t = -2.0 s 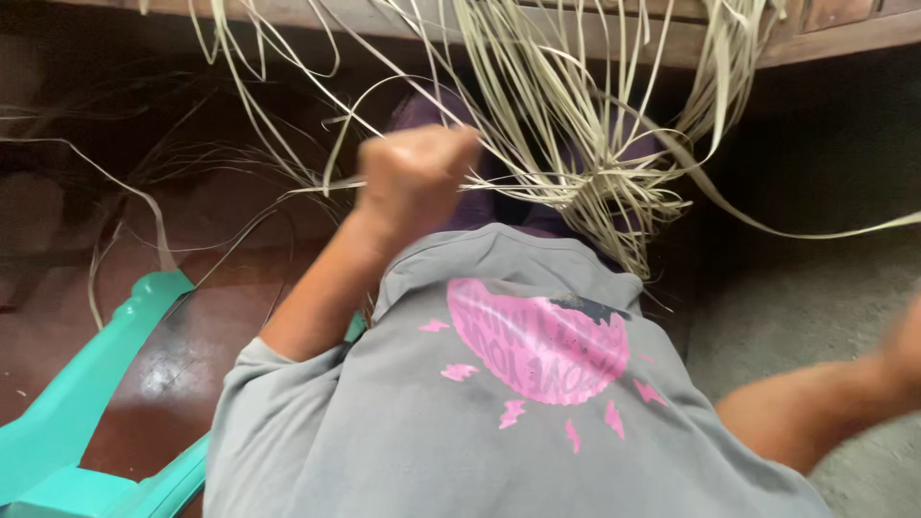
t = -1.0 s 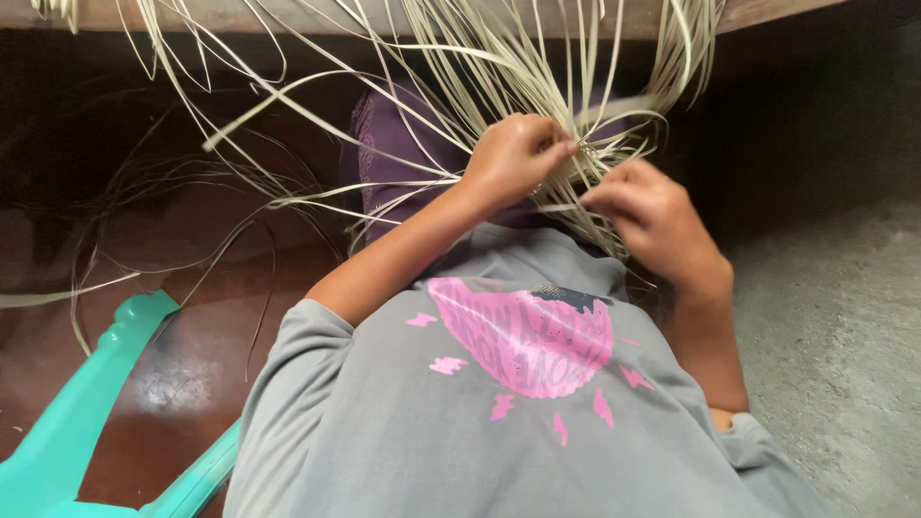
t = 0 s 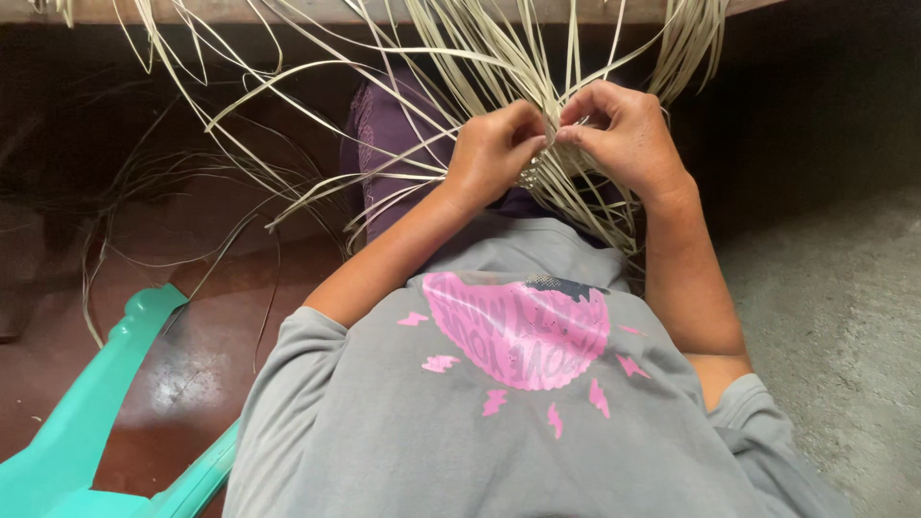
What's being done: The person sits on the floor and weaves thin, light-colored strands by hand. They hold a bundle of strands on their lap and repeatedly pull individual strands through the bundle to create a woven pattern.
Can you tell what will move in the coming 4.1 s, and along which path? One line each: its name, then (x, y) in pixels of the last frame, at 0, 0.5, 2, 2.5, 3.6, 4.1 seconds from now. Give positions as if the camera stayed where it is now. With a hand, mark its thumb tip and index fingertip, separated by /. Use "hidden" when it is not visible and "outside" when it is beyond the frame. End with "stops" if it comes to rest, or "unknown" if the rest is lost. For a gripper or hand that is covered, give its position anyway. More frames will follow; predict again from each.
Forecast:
right hand: (562, 136)/(565, 125) (560, 135)/(564, 131) (544, 169)/(542, 165) (567, 169)/(563, 180) (573, 116)/(572, 110) (536, 118)/(538, 105)

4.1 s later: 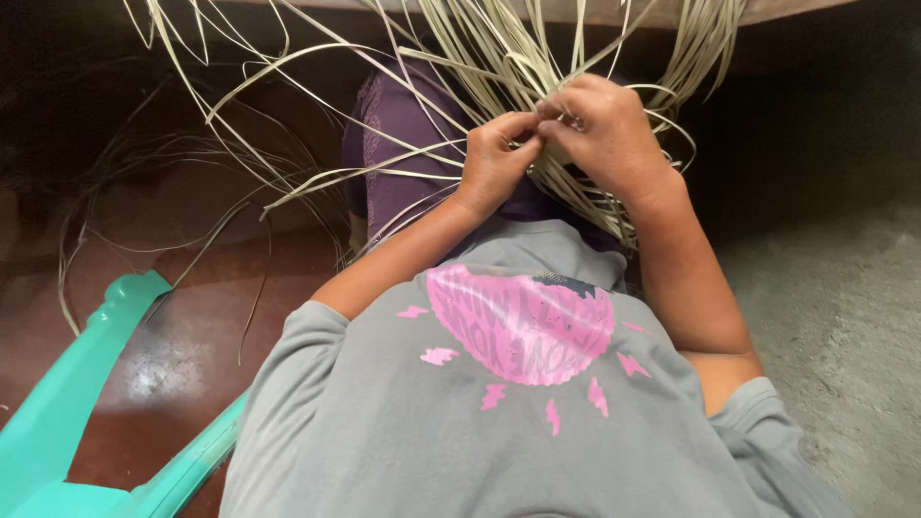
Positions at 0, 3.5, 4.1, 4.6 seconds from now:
single long pale straw strand: hidden (492, 182) (522, 199) (309, 123)
left hand: (539, 140)/(549, 127) (487, 212)/(481, 211) (403, 221)/(404, 238) (476, 161)/(474, 171)
right hand: (543, 118)/(546, 105) (505, 225)/(493, 184) (667, 184)/(645, 185) (691, 144)/(676, 98)

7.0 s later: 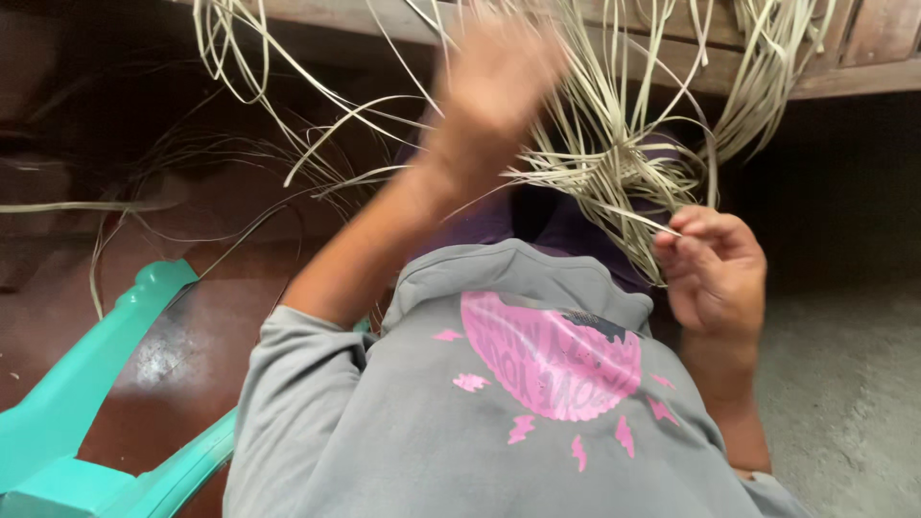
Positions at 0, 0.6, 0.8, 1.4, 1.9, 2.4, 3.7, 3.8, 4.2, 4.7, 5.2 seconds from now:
single long pale straw strand: (640, 219) (740, 239) (707, 195) (693, 235) (603, 241) (588, 261) (485, 154) (484, 155) (482, 174) (503, 130) (590, 215)
left hand: (529, 54)/(565, 43) (585, 236)/(581, 234) (605, 236)/(603, 235) (409, 114)/(406, 121) (543, 224)/(576, 200) (556, 235)/(555, 226) unknown
right hand: (679, 245)/(692, 234) (882, 250)/(898, 250) (667, 270)/(668, 235) (728, 254)/(721, 249) (619, 258)/(618, 261) (601, 280)/(596, 283) (615, 265)/(609, 258) (619, 270)/(613, 265) (677, 314)/(671, 311) (641, 225)/(621, 215) (599, 244)/(601, 250)

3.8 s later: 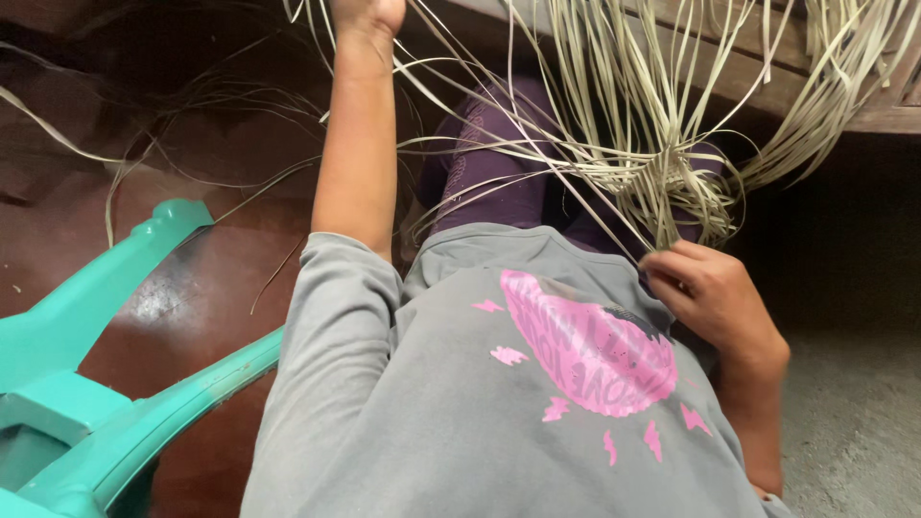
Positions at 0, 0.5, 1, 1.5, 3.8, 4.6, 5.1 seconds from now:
single long pale straw strand: (532, 141) (528, 159) (560, 117) (631, 215) (707, 120) hidden hidden
right hand: (648, 274)/(643, 269) (702, 325)/(696, 321) (681, 231)/(664, 218) (635, 245)/(636, 252) (769, 157)/(761, 145) (663, 153)/(665, 149) (656, 155)/(653, 153)

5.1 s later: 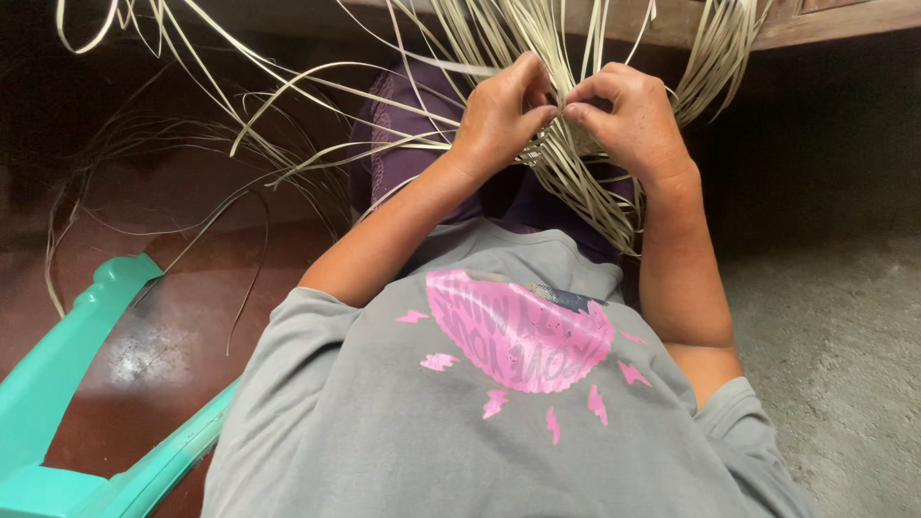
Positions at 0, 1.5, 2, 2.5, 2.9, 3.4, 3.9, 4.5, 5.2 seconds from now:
left hand: (552, 115)/(539, 94) (539, 133)/(541, 122) (552, 128)/(557, 126) (545, 138)/(546, 141) (558, 136)/(558, 128) (547, 130)/(550, 129) (550, 140)/(565, 130) (561, 130)/(564, 122) (558, 131)/(561, 126)

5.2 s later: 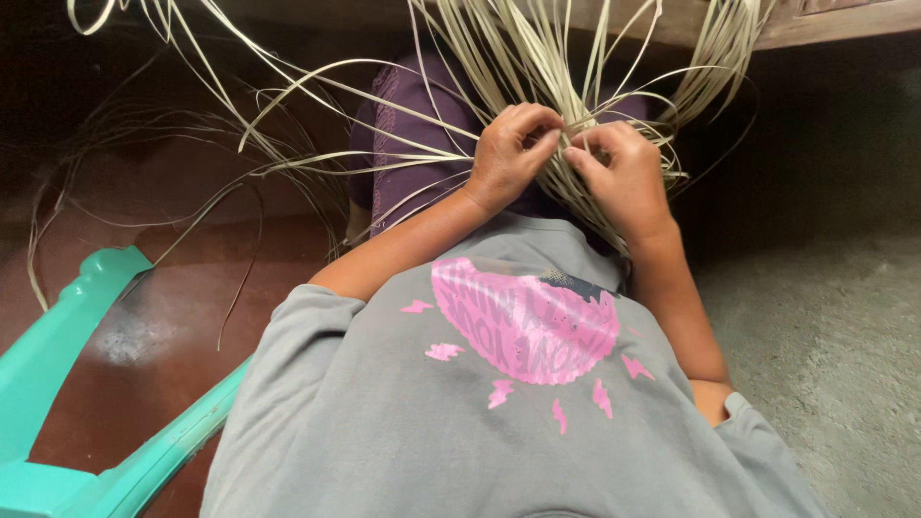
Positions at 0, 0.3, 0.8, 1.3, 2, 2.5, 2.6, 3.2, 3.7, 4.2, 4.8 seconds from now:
woven bundle of pale straw strands: (573, 144) (573, 146) (573, 144) (565, 159) (571, 169) (574, 123) (582, 123) (565, 121) (556, 111) (557, 123) (551, 123)
left hand: (558, 128)/(561, 124) (567, 140)/(561, 143) (555, 146)/(548, 143) (539, 203)/(495, 200) outside (543, 129)/(541, 75) (574, 97)/(581, 91) (543, 100)/(524, 87) (542, 66)/(536, 88) (556, 91)/(525, 110) (551, 97)/(535, 118)
right hand: (563, 150)/(573, 139) (572, 136)/(573, 135) (602, 139)/(629, 122) (539, 198)/(562, 192) (531, 205)/(540, 196) (528, 149)/(540, 152) (537, 163)/(546, 178) (534, 158)/(549, 150) (606, 223)/(612, 218) (618, 129)/(627, 105) (556, 96)/(573, 109)

